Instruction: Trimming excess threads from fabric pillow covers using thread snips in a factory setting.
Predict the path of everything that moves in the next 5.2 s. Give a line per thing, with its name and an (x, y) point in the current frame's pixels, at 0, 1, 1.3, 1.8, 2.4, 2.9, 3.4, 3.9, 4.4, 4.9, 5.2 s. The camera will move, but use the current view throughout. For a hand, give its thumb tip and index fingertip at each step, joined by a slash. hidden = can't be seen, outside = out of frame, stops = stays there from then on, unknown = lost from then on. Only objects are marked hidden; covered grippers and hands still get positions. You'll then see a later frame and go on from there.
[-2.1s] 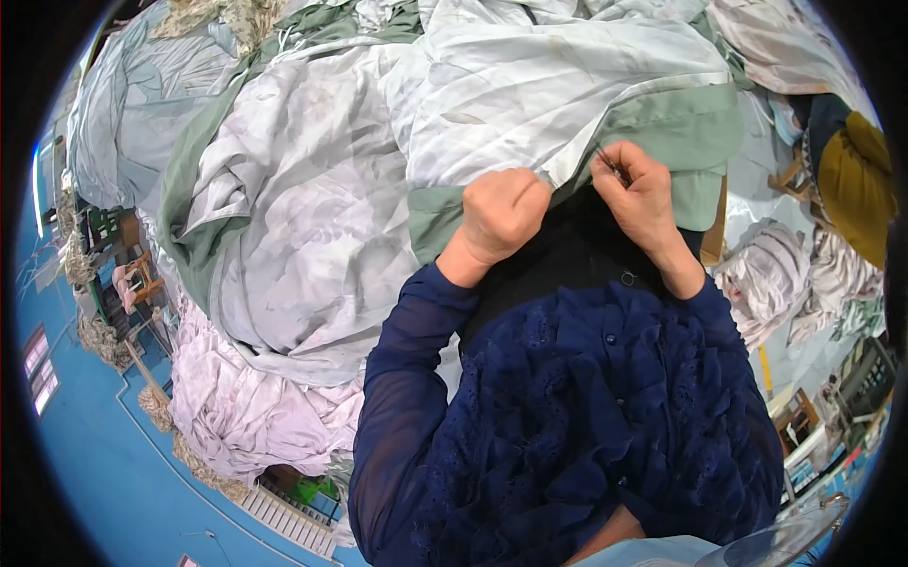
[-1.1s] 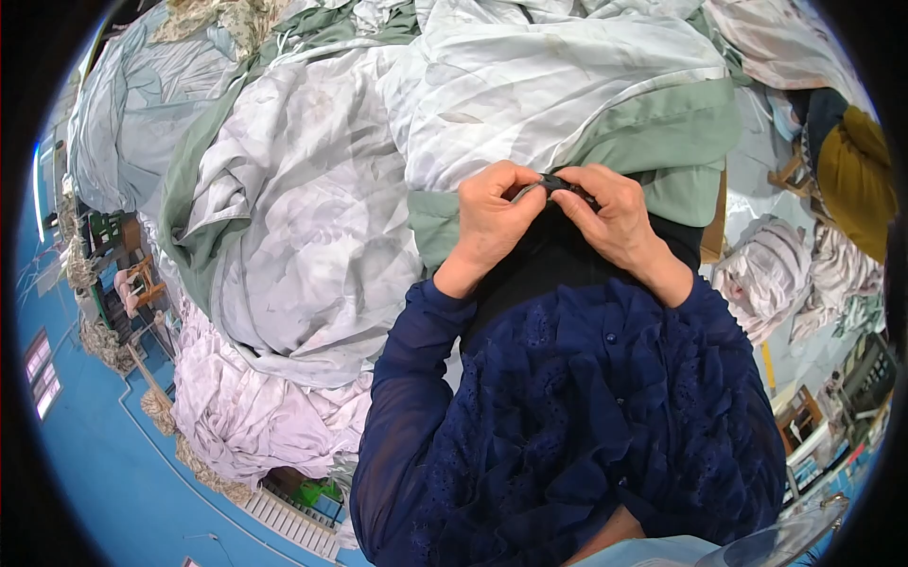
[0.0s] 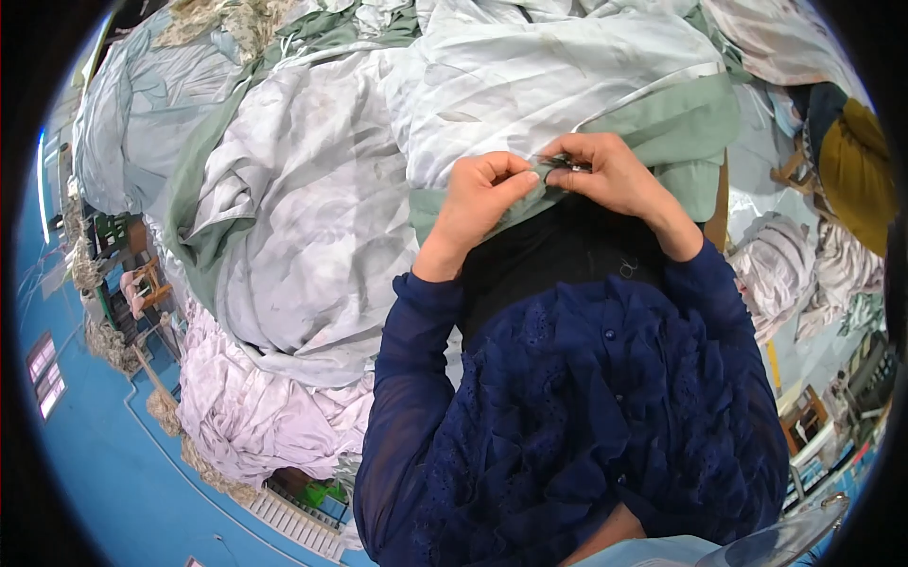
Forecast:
pale floral pillow cover with green border: (550, 102) (551, 112) (546, 113) (538, 103) (524, 127) (530, 123) stops
black thread snips: (562, 163) (582, 128) (626, 99) (639, 91) (684, 158) (685, 162) (690, 171) (554, 220) (602, 162) (629, 174) (694, 195)
left hand: (535, 181)/(531, 177) (443, 190)/(441, 191) (415, 212)/(411, 213) (396, 186)/(396, 194) (415, 255)/(416, 253) (452, 259)/(453, 248) (509, 201)/(520, 199) (529, 221)/(540, 210) (527, 217)/(541, 221) (499, 212)/(513, 211) (530, 213)/(540, 219)
right hand: (554, 174)/(546, 152) (567, 138)/(578, 154) (605, 108)/(611, 123) (621, 98)/(627, 113) (673, 152)/(671, 143) (669, 150)/(673, 144) (675, 159)/(683, 155) (560, 218)/(537, 197) (573, 173)/(572, 180) (621, 174)/(628, 172) (684, 192)/(690, 191)

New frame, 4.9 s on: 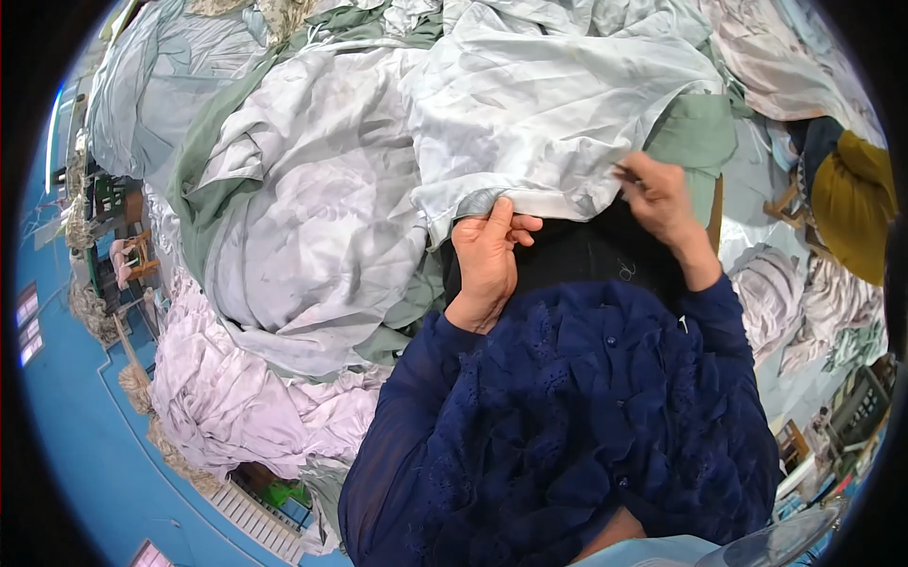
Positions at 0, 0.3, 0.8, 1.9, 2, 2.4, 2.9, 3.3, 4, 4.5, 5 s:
black thread snips: (627, 174) (688, 198) hidden (616, 163) (614, 168) (613, 184) (611, 206) (609, 222) (598, 215) stops
left hand: (502, 198)/(515, 200) (531, 203)/(541, 211) (520, 190)/(534, 181) (520, 195)/(536, 188) (522, 198)/(537, 190) (494, 190)/(508, 181) (544, 208)/(539, 200) (548, 201)/(559, 201) (547, 200)/(563, 202) stops
right hand: (620, 174)/(626, 173) (678, 194)/(684, 194) (644, 219)/(645, 231) (591, 175)/(582, 187) (590, 175)/(583, 186) (668, 204)/(664, 204) (749, 241)/(758, 225) (615, 230)/(618, 214) (591, 226)/(600, 211) stops

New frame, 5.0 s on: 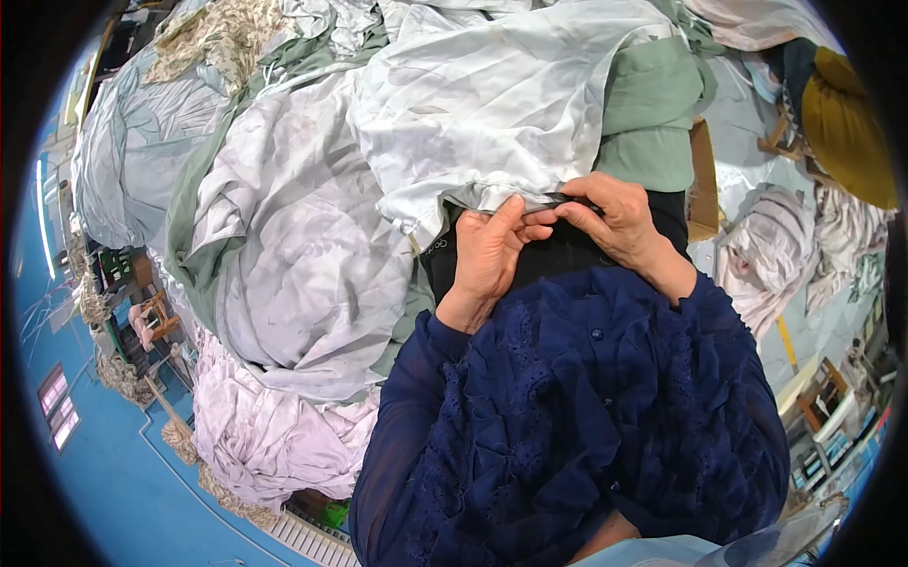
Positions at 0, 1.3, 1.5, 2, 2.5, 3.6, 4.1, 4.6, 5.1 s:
black thread snips: (563, 198) (580, 177) (571, 189) (550, 185) (536, 208) (566, 171) (567, 187) (573, 177) (512, 186)
left hand: (514, 197)/(534, 196) (516, 197)/(532, 193) (519, 202)/(533, 196) (519, 224)/(527, 215) (495, 221)/(505, 215) (401, 202)/(417, 187) (386, 206)/(403, 185) (452, 200)/(444, 187) (478, 201)/(472, 188)
right hand: (563, 209)/(570, 193) (573, 192)/(575, 177) (561, 195)/(559, 180) (535, 194)/(531, 181) (529, 217)/(526, 196) (574, 170)/(560, 158) (586, 179)/(571, 172) (551, 189)/(547, 168) (502, 189)/(504, 186)

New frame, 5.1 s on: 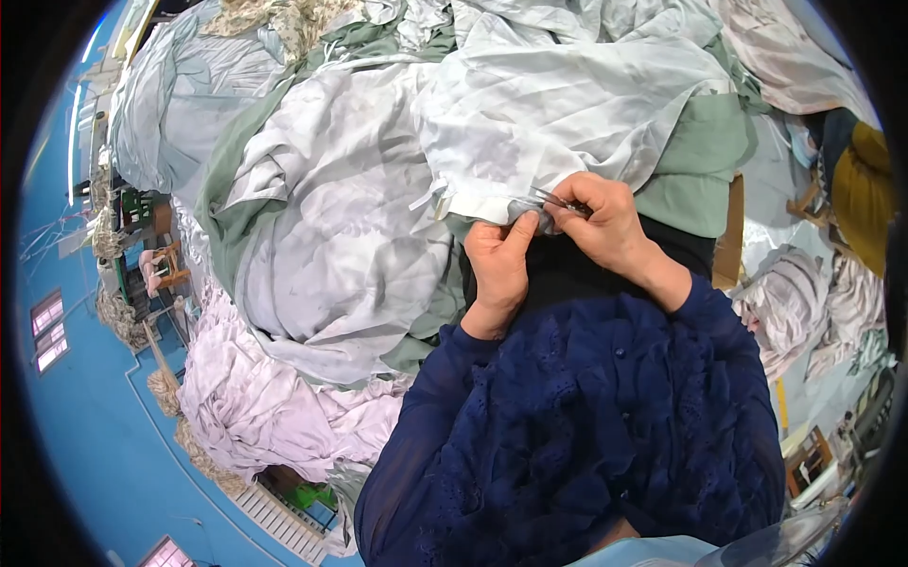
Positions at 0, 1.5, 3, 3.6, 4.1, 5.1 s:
black thread snips: (565, 204) (577, 207) (600, 212) (620, 206) (588, 224) (587, 219)
left hand: (530, 212)/(527, 199) (549, 217)/(545, 207) (541, 213)/(534, 200) (555, 220)/(546, 206) (556, 218)/(541, 198) (562, 220)/(550, 198)
right hand: (555, 206)/(557, 202) (570, 210)/(574, 206) (584, 211)/(582, 196) (597, 212)/(597, 213) (597, 236)/(595, 216) unknown

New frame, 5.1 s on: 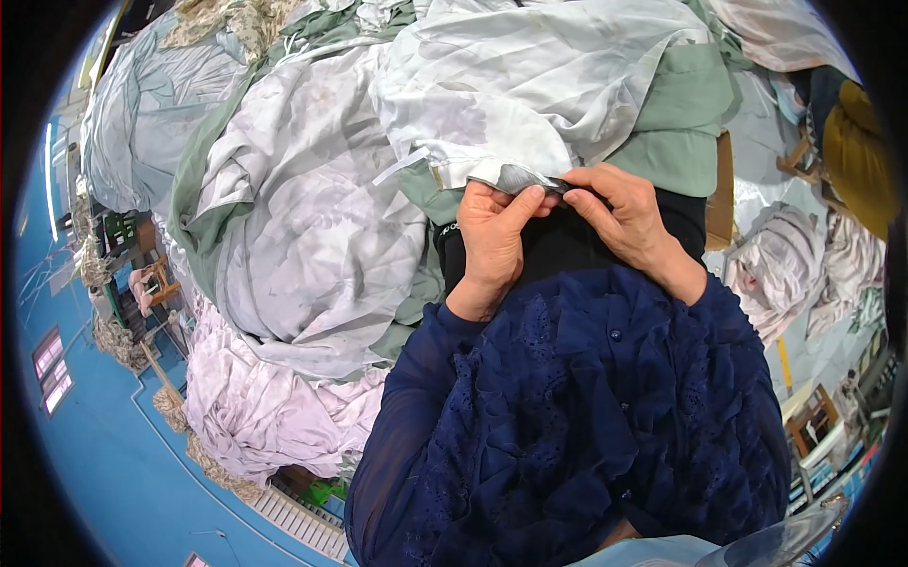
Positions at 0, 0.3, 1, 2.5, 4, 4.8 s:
black thread snips: (564, 186) (564, 184) (584, 160) (522, 139) (783, 202) (533, 138)
left hand: (537, 189)/(523, 167) (540, 189)/(527, 167) (531, 191)/(516, 164) (506, 210)/(506, 204) (455, 176)/(453, 170) (379, 183)/(382, 178)

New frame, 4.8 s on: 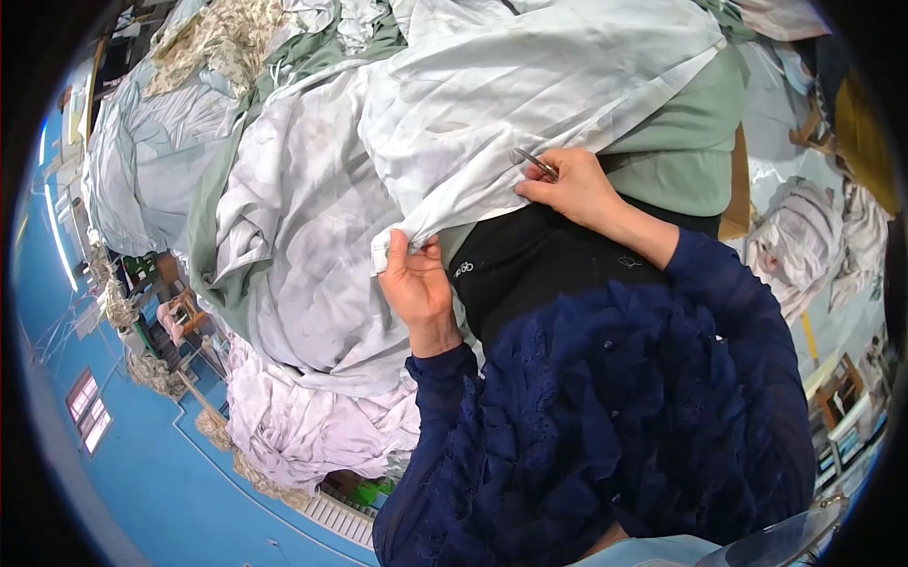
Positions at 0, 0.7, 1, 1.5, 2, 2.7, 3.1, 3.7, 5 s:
pale floral pillow cover with green border: (525, 111) (527, 109) (518, 112) (499, 106) (503, 102) (510, 94) (507, 92) (505, 93) (522, 92)
black thread snips: (538, 163) (797, 205) (753, 184) (625, 146) (592, 186) (476, 165) (495, 119) (538, 79) (521, 160)
left hand: (390, 232)/(392, 226) (387, 217)/(397, 213) (393, 216)/(399, 212) (386, 214)/(396, 214) (399, 188)/(408, 196) (453, 181)/(459, 182) (452, 181)/(458, 184) (455, 182)/(460, 182) (466, 178)/(467, 178)
right hand: (525, 186)/(536, 178) (774, 202)/(772, 201) (730, 200)/(738, 169) (639, 144)/(616, 132) (586, 186)/(562, 155) (470, 168)/(470, 163) (477, 139)/(483, 143) (513, 105)/(523, 115) (515, 174)/(503, 151)

